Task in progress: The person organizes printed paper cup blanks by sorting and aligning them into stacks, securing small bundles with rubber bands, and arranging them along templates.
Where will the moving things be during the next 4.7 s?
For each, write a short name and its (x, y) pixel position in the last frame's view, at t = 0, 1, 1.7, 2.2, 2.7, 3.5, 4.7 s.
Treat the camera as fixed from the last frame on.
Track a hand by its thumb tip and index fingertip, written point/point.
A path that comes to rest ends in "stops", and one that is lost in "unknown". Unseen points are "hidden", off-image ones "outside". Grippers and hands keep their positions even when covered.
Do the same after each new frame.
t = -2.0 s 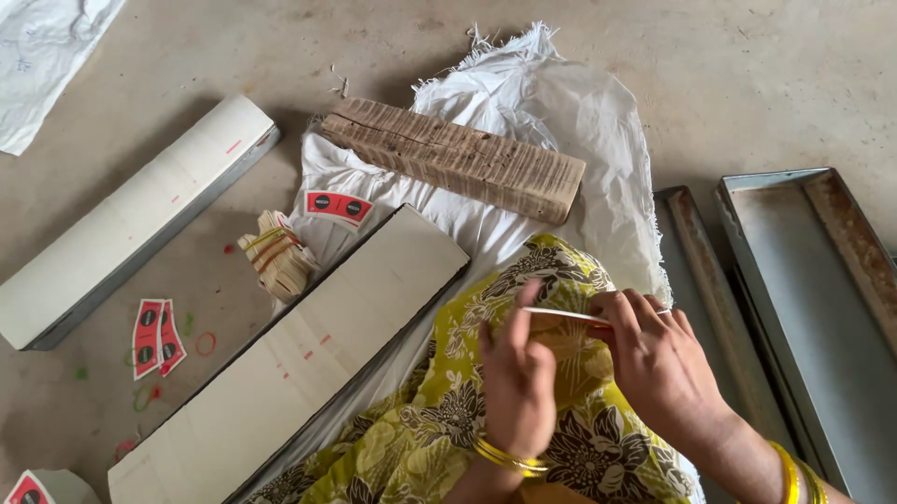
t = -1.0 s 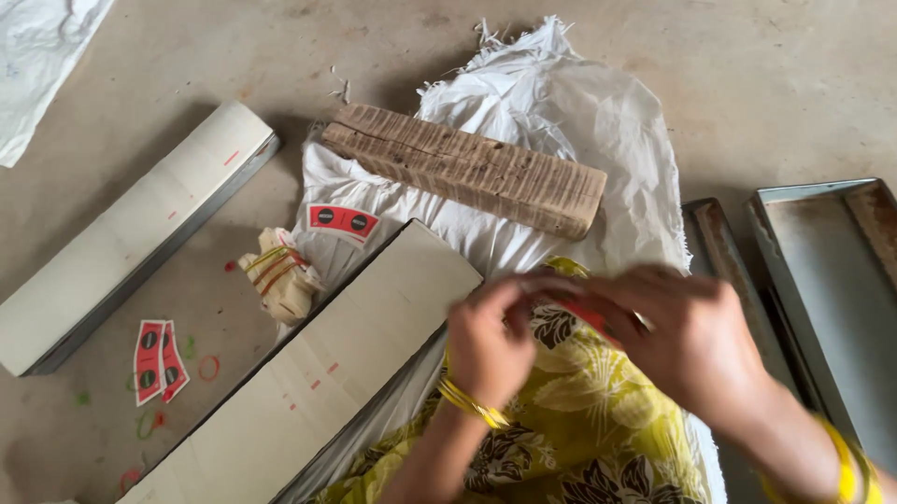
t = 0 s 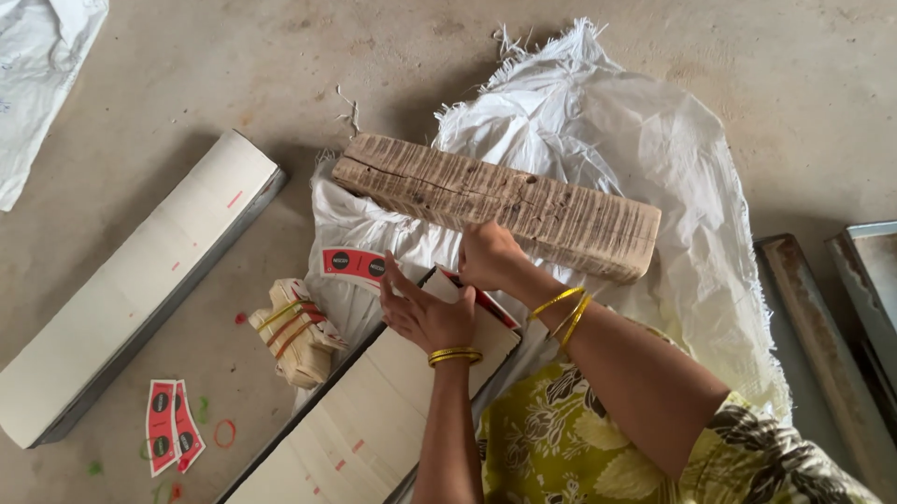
thin stack of red printed cup blanks: (355, 265) (355, 265) (355, 265) (355, 265) (355, 265) (373, 259) (485, 333)
left hand: (469, 285)/(383, 257) (469, 286)/(379, 254) (465, 286)/(380, 252) (471, 286)/(387, 258) (465, 287)/(380, 257) (362, 257)/(374, 240) (449, 353)/(456, 336)
right hand: (467, 277)/(470, 267) (507, 301)/(521, 294) (532, 327)/(545, 316) (463, 280)/(470, 277) (460, 274)/(469, 272) (449, 345)/(478, 336) (544, 299)/(525, 260)

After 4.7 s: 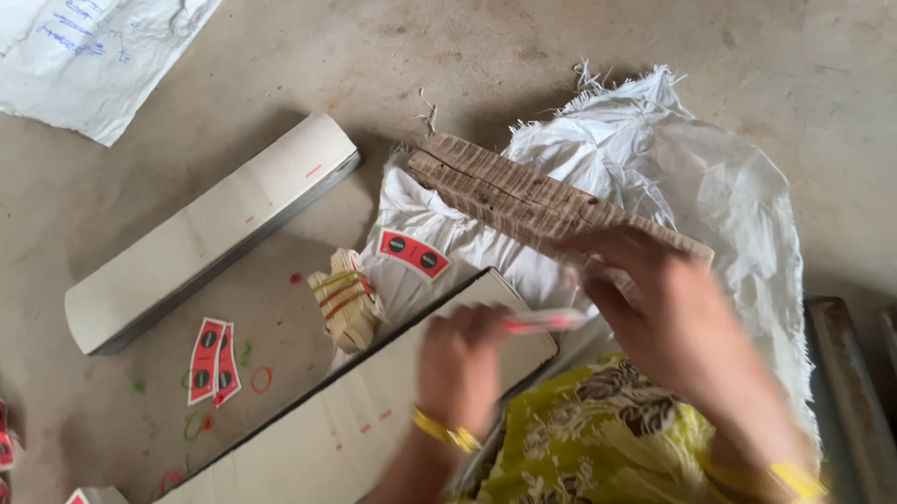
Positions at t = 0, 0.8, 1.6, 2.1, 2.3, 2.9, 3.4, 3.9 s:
thin stack of red printed cup blanks: (533, 322) outside (697, 466) (539, 281) (527, 290) (525, 299) stops
left hand: (495, 337)/(503, 323) outside/(627, 449) (564, 377)/(578, 355) (514, 291)/(464, 243) (513, 292)/(455, 246) (511, 286)/(456, 247) (512, 286)/(457, 249) (514, 274)/(460, 248)
right hand: (592, 298)/(579, 263) outside/(749, 483) (669, 404)/(664, 388) (534, 252)/(537, 248) (522, 267)/(526, 264) (512, 279)/(515, 275) (505, 282)/(515, 275) (494, 265)/(500, 264)

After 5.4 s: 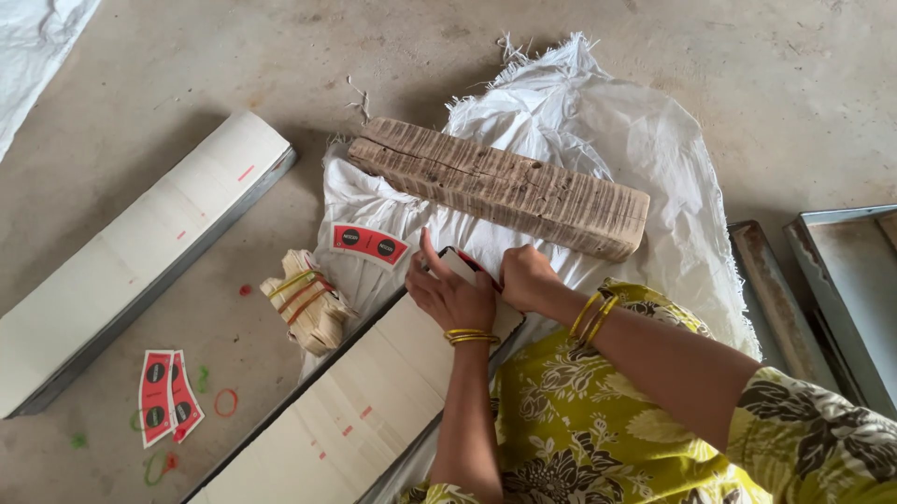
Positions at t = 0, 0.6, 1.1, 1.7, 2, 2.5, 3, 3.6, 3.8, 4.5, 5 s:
long metal tray packed with cup blanks: (348, 409) (348, 409) (348, 409) (348, 409) (348, 409) (348, 409) (348, 409) (369, 413) (359, 401) (375, 426) (369, 429)
left hand: (472, 276)/(422, 235) (478, 270)/(427, 234) (481, 269)/(430, 233) (478, 279)/(428, 240) (476, 281)/(426, 240) (474, 283)/(430, 239) outside outside outside outside outside/(214, 486)
right hand: (514, 292)/(513, 290) (468, 260)/(476, 256) (470, 260)/(476, 257) (493, 282)/(496, 278) (503, 291)/(507, 286) (504, 292)/(504, 290) (507, 309)/(525, 299) (497, 297)/(513, 271) (518, 285)/(531, 244) (470, 308)/(475, 269) (248, 447)/(249, 446)

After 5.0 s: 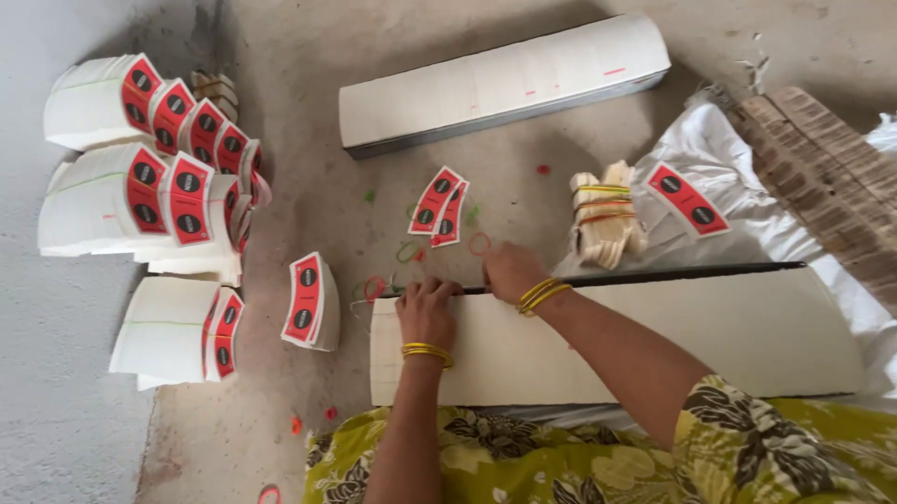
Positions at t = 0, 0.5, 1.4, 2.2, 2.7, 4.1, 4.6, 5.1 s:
long metal tray packed with cup blanks: (610, 340) (603, 334) (631, 348) (631, 348) (627, 348) (615, 342) stops
rubber-banded bundle of cream paper pieces: (605, 214) (605, 214) (682, 188) (283, 482) stops
left hand: (443, 303)/(458, 294) (450, 301)/(457, 286) (679, 210)/(655, 157) (357, 370)/(356, 361) (385, 340)/(372, 341) outside unknown
right hand: (492, 284)/(491, 284) (494, 274)/(496, 271) (786, 277)/(813, 254) (733, 273)/(742, 283) (732, 262)/(736, 264) outside outside/(797, 503) (818, 391)/(808, 384)

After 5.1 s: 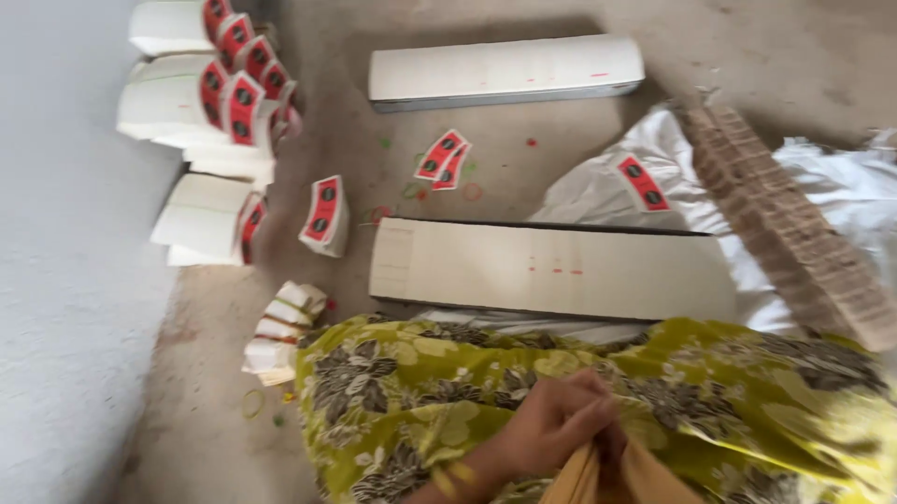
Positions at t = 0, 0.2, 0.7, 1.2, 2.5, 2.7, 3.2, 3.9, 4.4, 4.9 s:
rubber-banded bundle of cream paper pieces: (283, 332) (283, 332) (285, 281) (376, 219) (385, 168) (415, 208) (420, 185) (450, 176) (497, 199) (517, 183)
left hand: (604, 396)/(597, 429) (426, 291)/(434, 279) (319, 288)/(269, 261) (384, 216)/(359, 181) (405, 182)/(385, 142) (426, 196)/(411, 159) (444, 205)/(423, 166) (468, 185)/(449, 149) (502, 201)/(495, 161) (521, 195)/(513, 155)
right hand: (697, 316)/(693, 315) (720, 280)/(717, 279) (730, 255)/(726, 257) (715, 269)/(707, 273) (718, 261)/(712, 262) (714, 262)/(712, 261) (716, 256)/(717, 258) (718, 241)/(716, 246) (721, 237)/(713, 242) (718, 233)/(714, 242)

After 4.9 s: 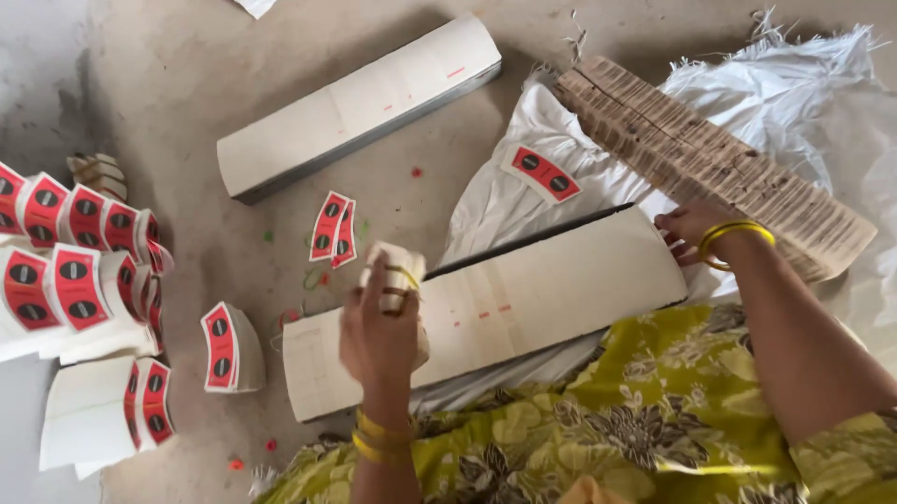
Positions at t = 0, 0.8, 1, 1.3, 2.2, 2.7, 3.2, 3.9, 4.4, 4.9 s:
long metal tray packed with cup blanks: (486, 311) (486, 311) (486, 311) (486, 311) (486, 311) (486, 311) (457, 325) (461, 331) (439, 308) (450, 301)
rubber-banded bundle of cream paper pieces: (395, 301) (484, 257) (512, 264) (563, 265) (680, 203) (703, 250) (459, 200) stops
left hand: (409, 306)/(378, 269) (506, 289)/(490, 247) (522, 268)/(505, 223) (556, 253)/(545, 208) (665, 236)/(680, 184) (675, 255)/(678, 222) (285, 334)/(276, 343) (280, 377)/(270, 378) (286, 376)/(264, 361) (300, 374)/(285, 359)
right hand: (655, 226)/(655, 233) (659, 212)/(658, 216) (662, 209)/(658, 212) (664, 190)/(659, 189) (778, 134)/(766, 129) (762, 147)/(746, 146) (600, 247)/(619, 237) (649, 254)/(676, 237) (620, 234)/(636, 215) (620, 233)/(641, 220)

